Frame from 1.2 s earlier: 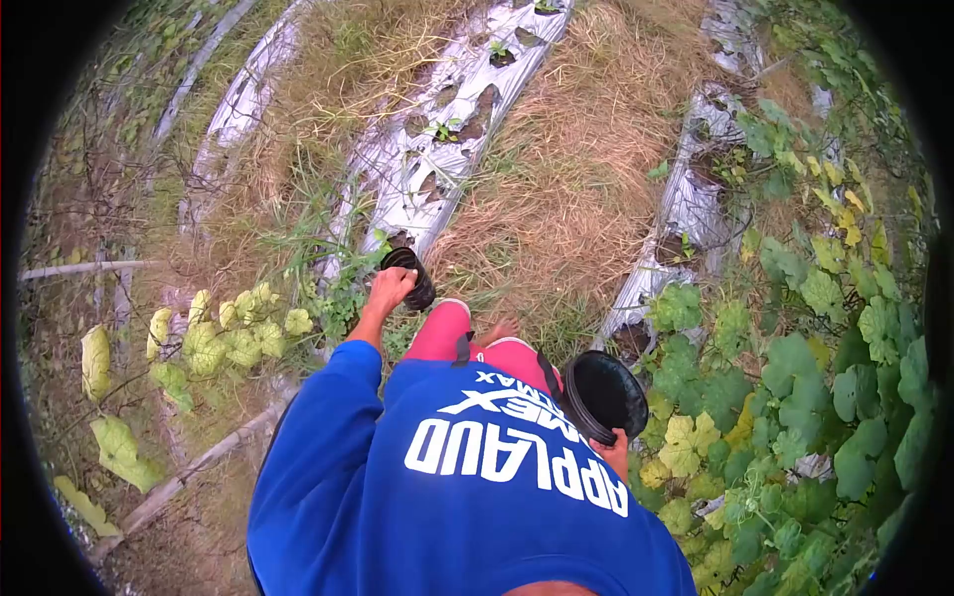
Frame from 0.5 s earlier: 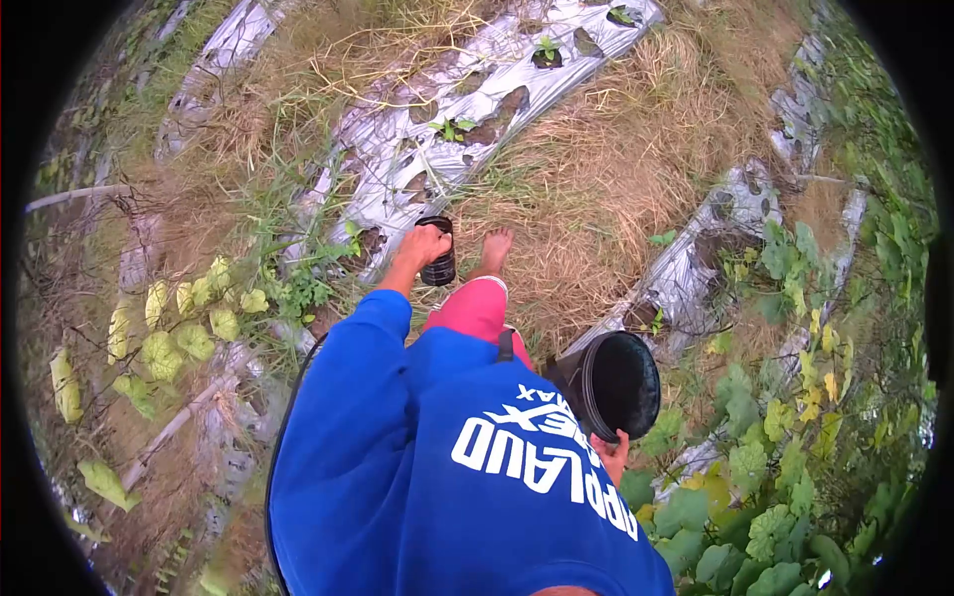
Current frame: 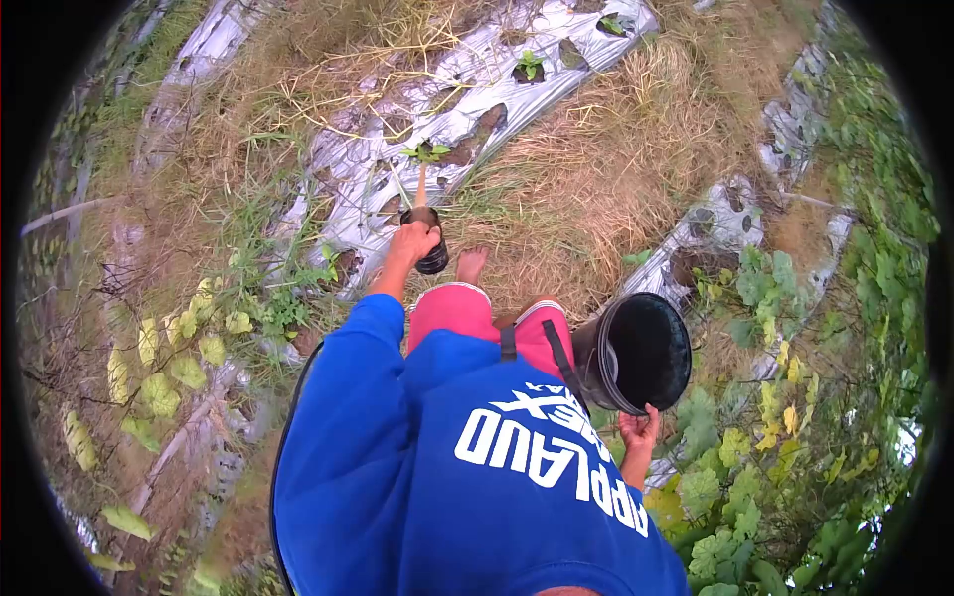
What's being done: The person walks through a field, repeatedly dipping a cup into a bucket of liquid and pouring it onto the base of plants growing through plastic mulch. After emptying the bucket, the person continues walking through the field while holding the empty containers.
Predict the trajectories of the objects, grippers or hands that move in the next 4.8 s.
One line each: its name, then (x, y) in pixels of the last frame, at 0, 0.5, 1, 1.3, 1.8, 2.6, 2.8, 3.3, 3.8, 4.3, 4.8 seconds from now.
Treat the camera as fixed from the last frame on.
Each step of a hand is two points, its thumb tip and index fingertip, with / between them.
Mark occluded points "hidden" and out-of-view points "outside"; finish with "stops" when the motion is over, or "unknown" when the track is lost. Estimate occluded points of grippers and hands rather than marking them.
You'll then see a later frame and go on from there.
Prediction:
small black ribbed cup: (425, 240) (467, 218) (542, 126) (570, 99) (631, 87) (657, 33) (686, 33) (736, 5) outside outside outside
black plastic bucket: (635, 355) (651, 322) (693, 287) (723, 251) (753, 191) (782, 176) (775, 166) (813, 100) (836, 68) (844, 47) hidden
left hand: (436, 231)/(424, 236) (483, 221)/(467, 226) (559, 101)/(538, 104) (583, 98)/(563, 108) (643, 77)/(626, 82) (667, 31)/(651, 37) (689, 26)/(679, 34) outside/(731, 5) outside outside outside
right hand: (648, 404)/(641, 403) (670, 360)/(660, 361) (697, 321)/(700, 319) (737, 281)/(731, 284) (778, 223)/(771, 226) (798, 198)/(790, 199) (788, 182)/(780, 181) (821, 115)/(818, 116) (849, 84)/(847, 85) (855, 62)/(854, 64) unknown

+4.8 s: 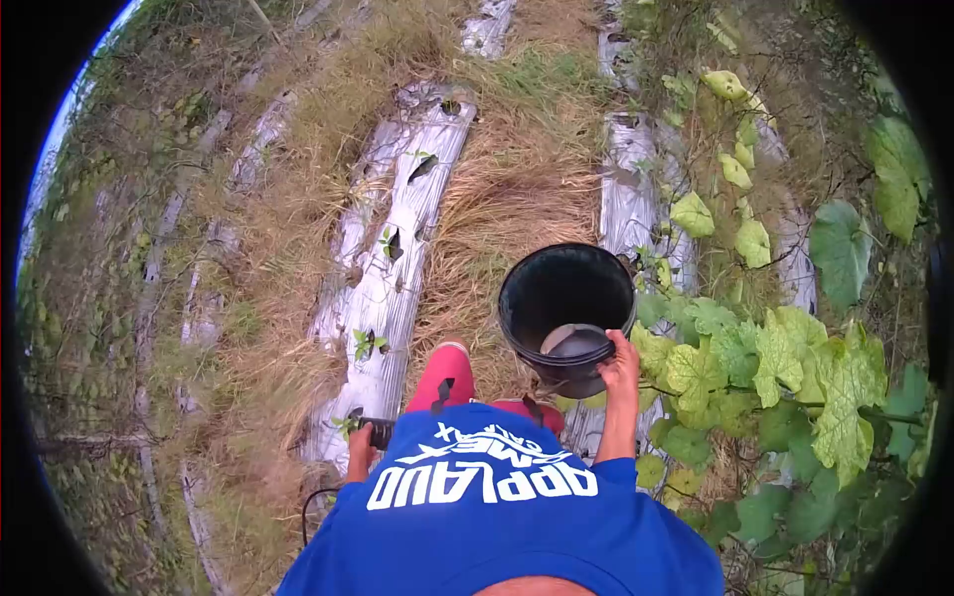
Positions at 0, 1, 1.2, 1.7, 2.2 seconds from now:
small black ribbed cup: (374, 432) (497, 78) (485, 82) (502, 58) outside
black plastic bucket: (566, 317) (649, 116) (636, 83) (610, 19) (614, 4)
left hand: (370, 422)/(374, 428) (490, 71)/(488, 80) (482, 74)/(481, 83) (501, 53)/(500, 60) outside
right hand: (613, 333)/(612, 338) (673, 116)/(674, 123) (655, 81)/(655, 86) (630, 19)/(631, 23) (626, 0)/(628, 4)

